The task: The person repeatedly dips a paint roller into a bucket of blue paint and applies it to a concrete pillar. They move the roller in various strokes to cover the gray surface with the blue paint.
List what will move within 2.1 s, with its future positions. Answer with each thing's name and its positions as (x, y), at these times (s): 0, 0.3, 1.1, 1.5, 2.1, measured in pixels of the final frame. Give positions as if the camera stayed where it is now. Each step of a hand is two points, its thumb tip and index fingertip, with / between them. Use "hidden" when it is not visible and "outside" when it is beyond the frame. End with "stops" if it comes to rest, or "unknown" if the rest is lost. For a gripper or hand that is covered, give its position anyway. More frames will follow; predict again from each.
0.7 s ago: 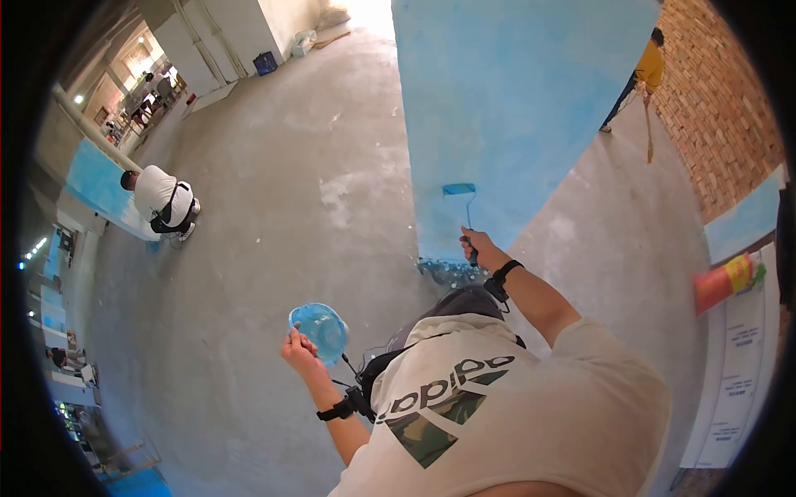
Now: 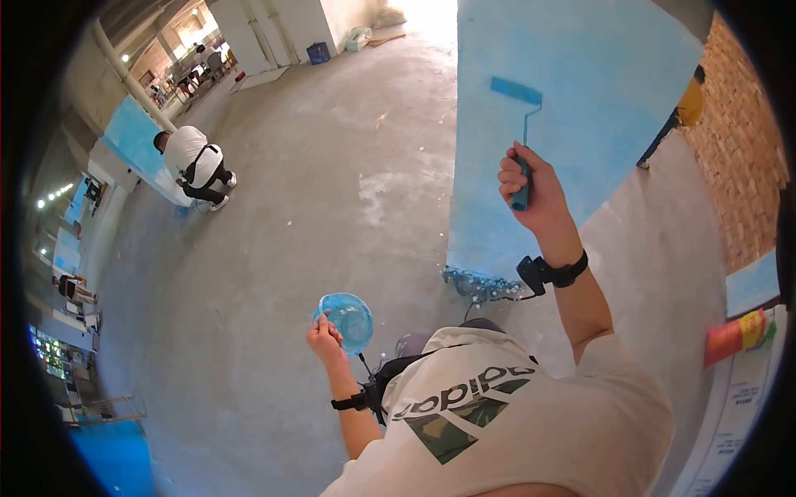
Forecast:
blue paint roller: (525, 127) (527, 142) (502, 202) (516, 167) (501, 215)
small plastic paint bucket: (345, 323) (344, 325) (350, 328) (359, 331) (365, 336)
left hand: (321, 315)/(330, 313) (323, 318)/(332, 315) (328, 320)/(336, 318) (338, 326)/(346, 323) (343, 329)/(351, 326)
right hand: (518, 145)/(516, 156) (515, 171)/(508, 184) (489, 229)/(485, 237) (503, 198)/(495, 205) (492, 241)/(489, 248)

